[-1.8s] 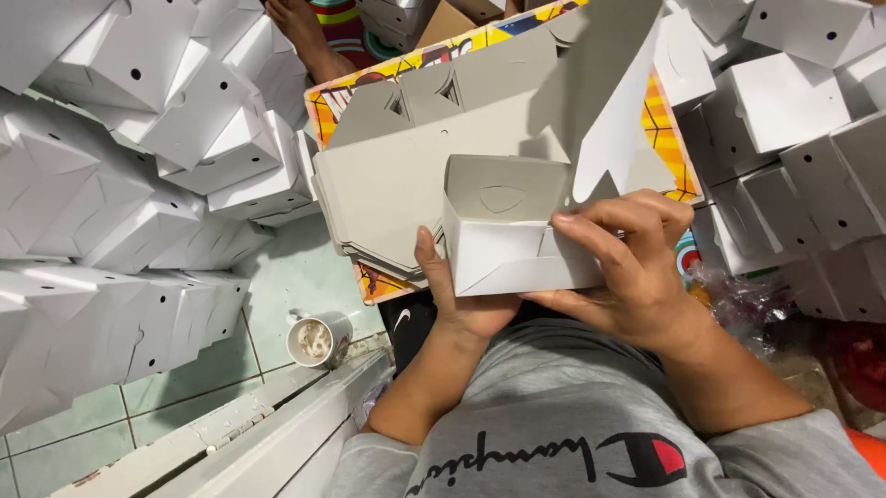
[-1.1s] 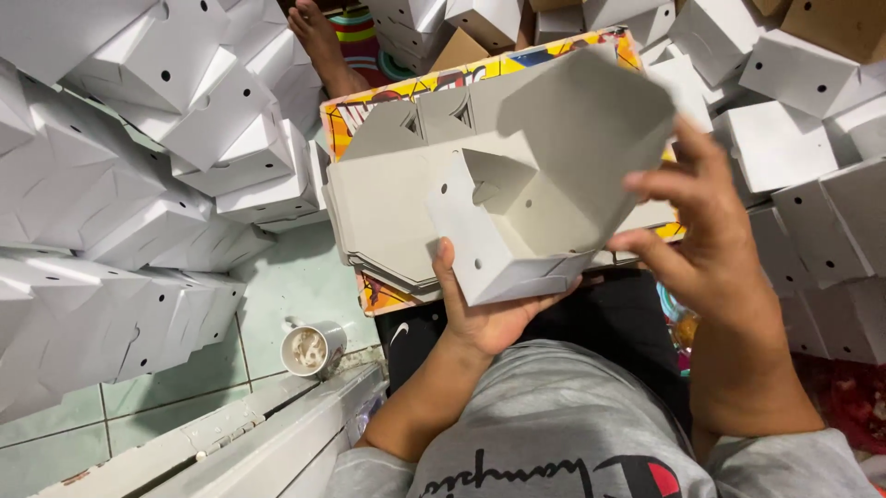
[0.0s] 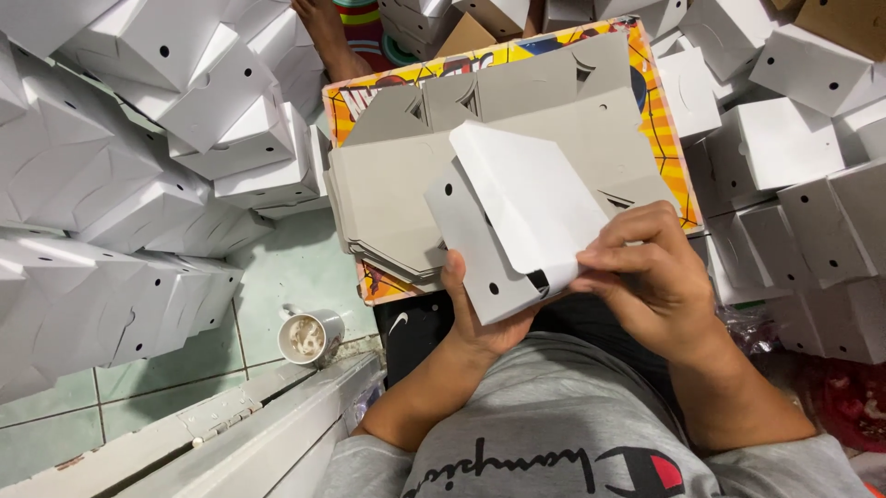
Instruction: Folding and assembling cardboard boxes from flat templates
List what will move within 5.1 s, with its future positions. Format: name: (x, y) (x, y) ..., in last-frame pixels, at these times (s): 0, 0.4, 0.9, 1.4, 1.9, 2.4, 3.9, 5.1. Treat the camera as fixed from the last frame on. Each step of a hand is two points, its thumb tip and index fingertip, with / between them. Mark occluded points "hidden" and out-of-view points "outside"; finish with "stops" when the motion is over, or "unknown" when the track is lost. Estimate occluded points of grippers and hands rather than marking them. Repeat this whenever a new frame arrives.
white cardboard box: (515, 221) (516, 221) (509, 220) (526, 207) (522, 210) (536, 219) (518, 199) (517, 167)
left hand: (449, 255)/(510, 207) (455, 256)/(516, 202) (464, 259)/(518, 207) (530, 279)/(448, 201) (533, 282)/(448, 209) (541, 277)/(467, 224) (520, 293)/(460, 191) (439, 214)/(407, 161)
right hand: (573, 278)/(587, 256) (566, 297)/(598, 245) (572, 291)/(587, 269) (597, 178)/(569, 167) (583, 206)/(553, 196) (577, 213)/(573, 154) (543, 262)/(574, 145) (581, 181)/(570, 142)

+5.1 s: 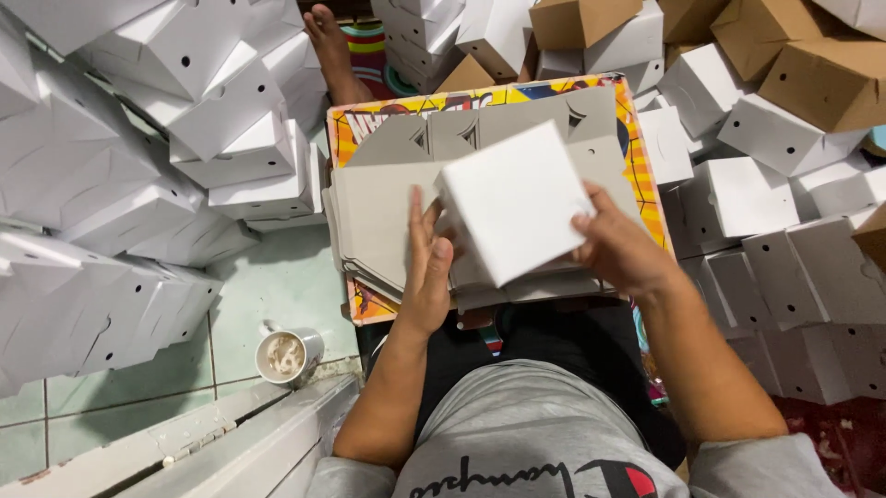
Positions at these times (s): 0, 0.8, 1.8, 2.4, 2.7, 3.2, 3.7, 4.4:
white cardboard box template: (436, 187) (436, 187) (557, 162) (509, 186) (505, 185) (498, 203) (557, 196) (598, 198)
left hand: (444, 241)/(414, 188) (515, 282)/(500, 256) (535, 303)/(538, 222) (506, 229)/(486, 236) (512, 224)/(489, 243) (512, 208)/(501, 194) (525, 208)/(506, 226) (574, 237)/(572, 236)
right hand: (575, 220)/(564, 183) outside (692, 47)/(709, 51) (648, 256)/(629, 214) (644, 318)/(620, 270) (632, 256)/(615, 253) (657, 246)/(647, 231) (633, 222)/(634, 222)

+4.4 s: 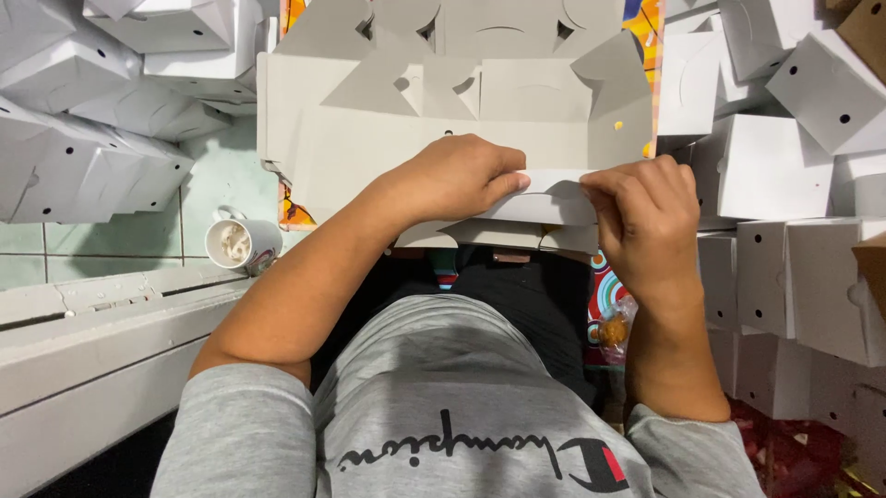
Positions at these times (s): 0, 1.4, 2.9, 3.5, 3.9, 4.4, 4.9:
white cardboard box template: (478, 138) (494, 127) (507, 159) (499, 154) (515, 151) (513, 129) (526, 142)
left hand: (517, 182)/(524, 181) (444, 197)/(426, 145) (390, 108)/(411, 168) (360, 115)/(361, 19) (479, 206)/(469, 164) (449, 136)/(428, 127) (508, 173)/(496, 151)
right hand: (589, 178)/(587, 178) (605, 180)/(616, 177) (680, 180)/(676, 138) (570, 220)/(581, 220) (594, 167)/(589, 136) (629, 163)/(635, 165) (559, 168)/(597, 146)

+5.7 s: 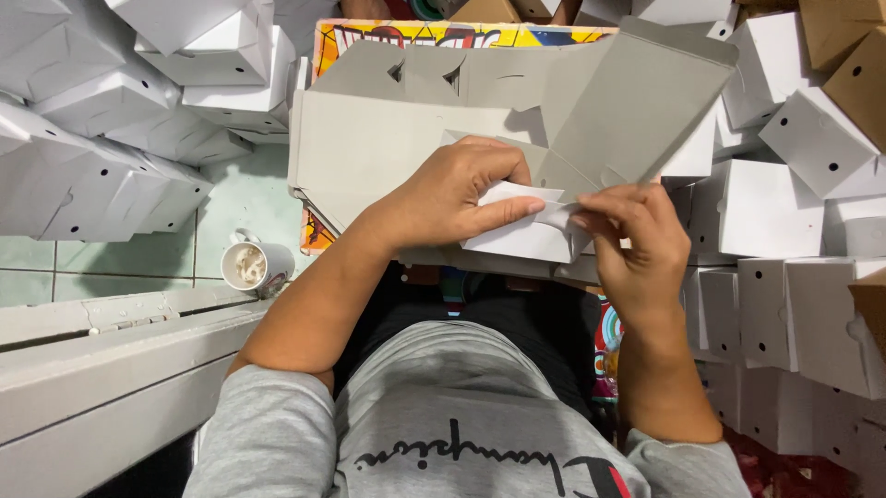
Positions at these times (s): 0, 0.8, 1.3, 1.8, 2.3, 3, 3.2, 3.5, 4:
white cardboard box template: (547, 177) (554, 187) (559, 187) (562, 181) (573, 179) (561, 194) (548, 183) (540, 180) (531, 161)
left hand: (539, 205)/(521, 199) (549, 219)/(527, 213) (480, 191)/(470, 188) (540, 193)/(500, 180) (554, 218)/(518, 179) (540, 224)/(506, 197) (530, 203)/(501, 195) (530, 206)/(538, 174) (409, 199)/(504, 165)
right hand: (577, 204)/(581, 203) (572, 223)/(565, 235) (579, 215)/(576, 209) (576, 220)/(573, 211) (577, 227)/(572, 217) (554, 224)/(552, 213) (547, 218)/(551, 212) (542, 212)/(549, 202) (555, 243)/(574, 231)

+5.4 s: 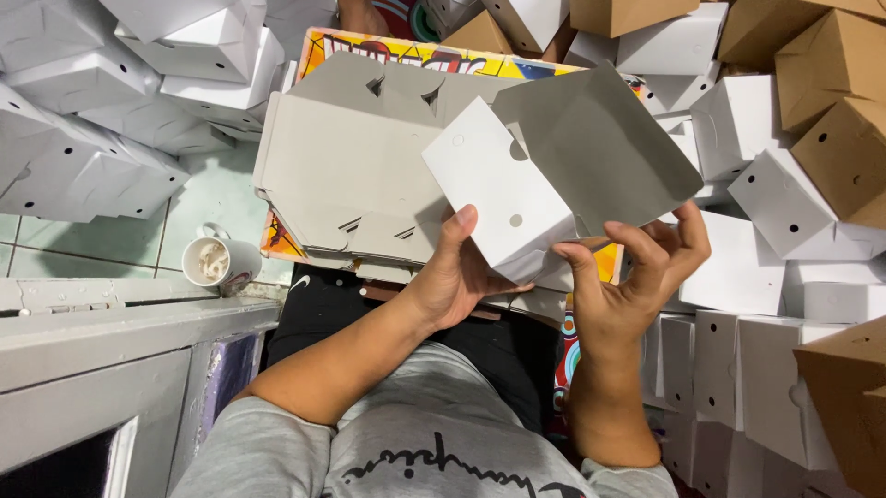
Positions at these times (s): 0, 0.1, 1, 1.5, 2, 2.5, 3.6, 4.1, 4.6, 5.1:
white cardboard box template: (540, 187) (542, 187) (532, 188) (509, 215) (566, 312) (538, 300) (533, 279) (524, 249) (543, 232) (540, 234)
left hand: (473, 204)/(514, 208) (477, 209)/(509, 207) (474, 220)/(520, 210) (484, 247)/(503, 211) (499, 418)/(491, 230) (494, 382)/(484, 250) (491, 380)/(485, 235) (511, 334)/(477, 194) (528, 319)/(492, 193) (500, 308)/(473, 186)
right hand: (560, 237)/(610, 227) (559, 236)/(611, 226) (565, 250)/(590, 235) (566, 290)/(577, 267) (705, 354)/(680, 263) (643, 305)/(610, 301) (650, 378)/(700, 239) (520, 362)/(588, 211) (520, 314)/(606, 212) (532, 323)/(592, 221)

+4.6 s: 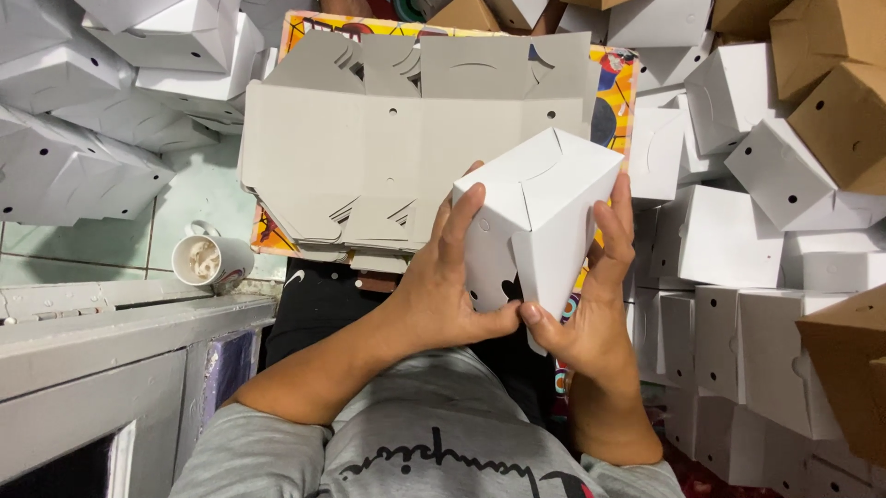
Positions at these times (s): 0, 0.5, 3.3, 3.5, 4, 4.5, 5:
flat cardboard box template: (422, 145) (422, 145) (422, 145) (422, 145) (423, 146) (424, 169) (434, 169)
left hand: (525, 311)/(482, 183) (496, 302)/(463, 177) (467, 259)/(467, 232) (478, 281)/(470, 240) (471, 280)/(476, 226) (461, 220)/(457, 224) (485, 230)/(476, 236)
right hand: (516, 307)/(601, 198) (529, 316)/(587, 208) (820, 69)/(846, 50) (610, 164)/(620, 139) (577, 189)/(592, 171) (618, 282)/(618, 236) (557, 229)/(565, 226)

